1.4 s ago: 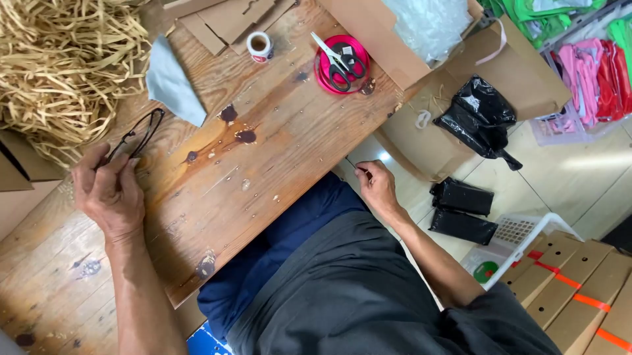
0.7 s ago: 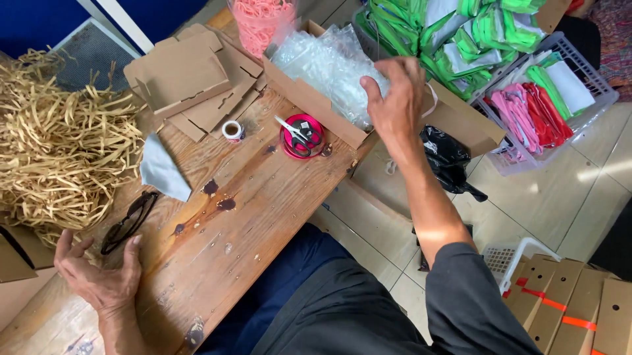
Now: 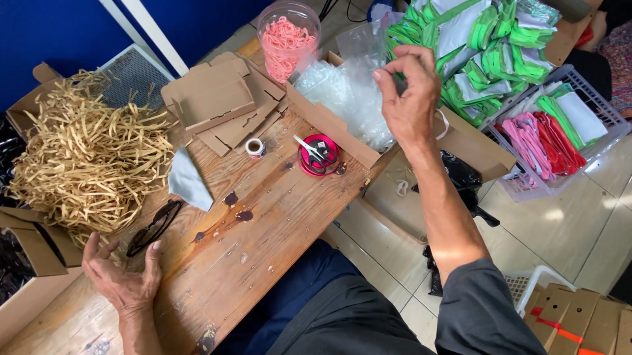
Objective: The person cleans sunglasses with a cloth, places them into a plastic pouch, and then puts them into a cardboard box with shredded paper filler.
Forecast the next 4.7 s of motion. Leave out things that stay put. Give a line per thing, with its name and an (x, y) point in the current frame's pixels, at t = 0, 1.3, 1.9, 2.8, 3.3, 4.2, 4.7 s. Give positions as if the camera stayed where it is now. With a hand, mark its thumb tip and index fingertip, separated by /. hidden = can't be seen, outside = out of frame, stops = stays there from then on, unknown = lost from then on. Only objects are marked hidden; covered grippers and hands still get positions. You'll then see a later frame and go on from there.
light blue cleaning cloth: (188, 181) (180, 246) (205, 224) (219, 204) (205, 205) (238, 190) (176, 249)
clear plastic pouch: (363, 54) (179, 280) (199, 261) (192, 246) (185, 258) (206, 258) (184, 271)
left hand: (156, 243)/(110, 248) (172, 274)/(158, 270) (168, 282)/(165, 274) (202, 292)/(203, 284) (203, 308)/(198, 285) (197, 258)/(185, 249) (190, 292)/(190, 284)
right hand: (377, 70)/(387, 73) (184, 255)/(172, 256) (213, 236)/(203, 225) (233, 213)/(214, 198) (210, 206)/(202, 198) (249, 193)/(242, 194) (197, 254)/(184, 254)

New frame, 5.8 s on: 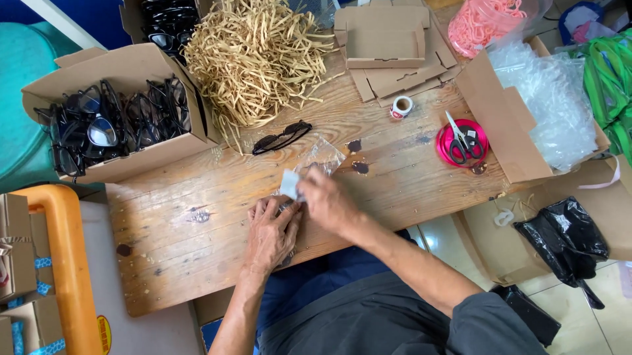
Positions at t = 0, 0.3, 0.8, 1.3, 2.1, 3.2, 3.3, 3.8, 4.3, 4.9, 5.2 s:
black sunglasses: (281, 138) (281, 138) (281, 138) (281, 138) (281, 138) (281, 138) (281, 138) (272, 139) (250, 141) (267, 147) (282, 139)
light blue cleaning cloth: (290, 183) (359, 130) (367, 131) (295, 168) (325, 157) (352, 119) stops
clear plastic pouch: (317, 165) (311, 175) (309, 181) (301, 187) (308, 184) (314, 179) (313, 181) (322, 172) (323, 168) (319, 181) (323, 183)
left hand: (298, 213)/(301, 204) (299, 213)/(301, 207) (271, 189)/(274, 190) (293, 212)/(289, 204) (293, 210)/(289, 204) (279, 167)/(259, 154) (282, 168)/(262, 157) (253, 145)/(249, 138) (216, 144)/(216, 132) (232, 144)/(222, 138) (312, 191)/(287, 182)
right hand: (306, 191)/(299, 192) (370, 140)/(366, 139) (374, 138)/(373, 136) (303, 176)/(300, 176) (336, 167)/(328, 165) (290, 173)/(287, 154) (292, 171)/(290, 154) (310, 161)/(308, 145) (310, 161)/(308, 143) (282, 156)/(281, 147) (294, 145)/(297, 139)

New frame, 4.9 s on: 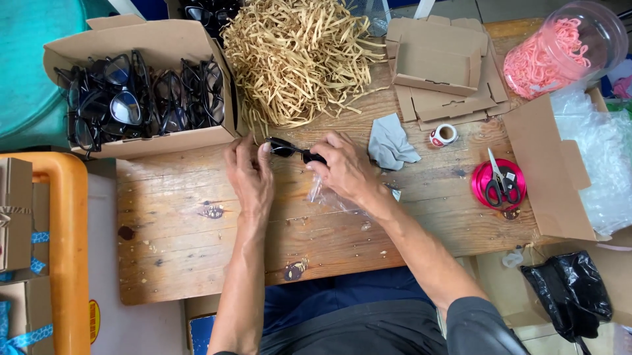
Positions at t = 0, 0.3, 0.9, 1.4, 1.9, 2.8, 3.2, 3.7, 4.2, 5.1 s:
black sunglasses: (296, 152) (312, 146) (343, 160) (349, 157) (349, 158) (331, 167) (315, 167) (299, 177) (301, 164) (298, 146)
clear plastic pouch: (346, 198) (349, 202) (317, 181) (289, 186) (286, 179) (281, 181) (285, 181) (279, 184) (303, 161) (305, 145)
left hand: (264, 146)/(255, 137) (339, 209)/(314, 195) (320, 202)/(311, 189) (322, 199)/(298, 157) (317, 188)/(300, 156) (314, 188)/(307, 160) (318, 187)/(307, 156) (312, 190)/(305, 155) (293, 188)/(279, 154) (276, 171)/(268, 160)
right hand: (312, 165)/(312, 156) (326, 156)/(330, 151) (361, 169)/(357, 160) (365, 166)/(360, 159) (369, 162)/(363, 158) (347, 166)/(352, 148) (341, 156)/(344, 148) (314, 171)/(315, 170) (340, 153)/(345, 148) (345, 133)/(329, 126)

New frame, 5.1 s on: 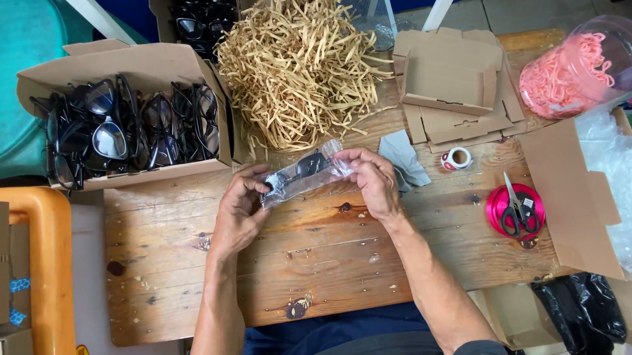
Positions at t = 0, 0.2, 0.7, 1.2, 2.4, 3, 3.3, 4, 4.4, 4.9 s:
black sunglasses: (299, 174) (305, 184) (304, 201) (311, 199) (306, 212) (316, 212) stops
clear plastic pouch: (306, 174) (310, 180) (307, 200) (314, 197) (309, 209) (318, 207) stops
left hand: (275, 203)/(266, 192) (283, 210)/(268, 189) (300, 211)/(289, 160) (317, 197)/(316, 145) (303, 172)/(300, 165) (310, 174)/(291, 142) (312, 173)/(295, 143) (315, 173)/(297, 144) (312, 170)/(294, 146) (311, 168)/(299, 152)
right hand: (351, 165)/(333, 155) (342, 165)/(343, 152) (326, 173)/(326, 160) (333, 174)/(328, 159) (326, 171)/(320, 164) (328, 169)/(335, 154) stops

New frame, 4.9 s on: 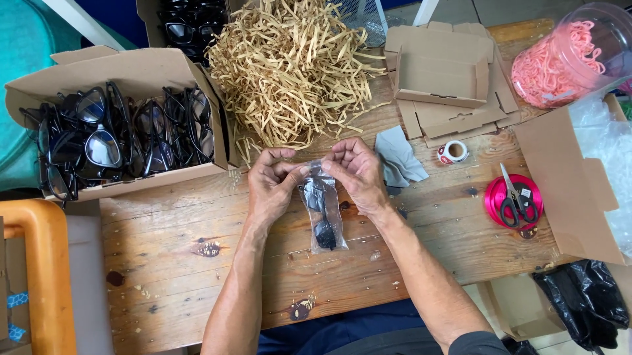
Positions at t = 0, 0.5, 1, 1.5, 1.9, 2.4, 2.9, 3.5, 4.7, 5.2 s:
black sunglasses: (320, 212) (321, 211) (319, 201) (316, 203) (316, 205) (308, 199) (305, 177) (302, 167) (308, 161) (308, 161)
clear plastic pouch: (321, 207) (322, 205) (321, 196) (318, 200) (317, 204) (309, 200) (308, 182) (304, 168) (311, 163) (311, 163)
small folded cardboard box: (440, 66) (440, 66) (440, 66) (440, 66) (440, 66) (440, 66) (440, 66) (440, 66) (446, 69) (425, 137)
left hand: (308, 168)/(296, 152) (303, 165)/(289, 151) (318, 189)/(300, 143) (318, 190)/(307, 155) (315, 186)/(301, 144) (319, 198)/(297, 143) (308, 189)/(288, 147) (294, 178)/(279, 149) (305, 180)/(277, 144) (302, 186)/(270, 158)
right hand: (322, 165)/(334, 151) (325, 157)/(333, 152) (329, 162)/(323, 153) (312, 178)/(316, 158) (319, 171)/(318, 158) (325, 160)/(320, 162) (333, 156)/(327, 152) (332, 159)/(335, 155) (447, 108)/(443, 98) (439, 187)/(425, 183)

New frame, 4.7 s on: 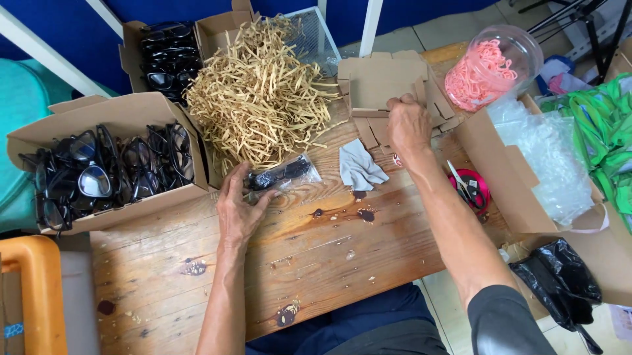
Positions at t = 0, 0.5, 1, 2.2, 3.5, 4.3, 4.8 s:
light blue cleaning cloth: (360, 166) (360, 166) (360, 166) (293, 284) (287, 215) (316, 277) (337, 251)
small folded cardboard box: (385, 86) (358, 135) (318, 280) (307, 263) (311, 261) stops
left hand: (277, 191)/(247, 161) (274, 195)/(241, 172) (230, 253)/(221, 235) (290, 300)/(281, 304) (297, 299)/(283, 301) (299, 298)/(291, 297) (297, 298)/(285, 302)
right hand: (394, 118)/(390, 110) (383, 177)/(372, 177) (343, 297)/(335, 299) (295, 287)/(286, 285) (290, 220)/(291, 219) (321, 279)/(324, 285) (343, 245)/(348, 254)

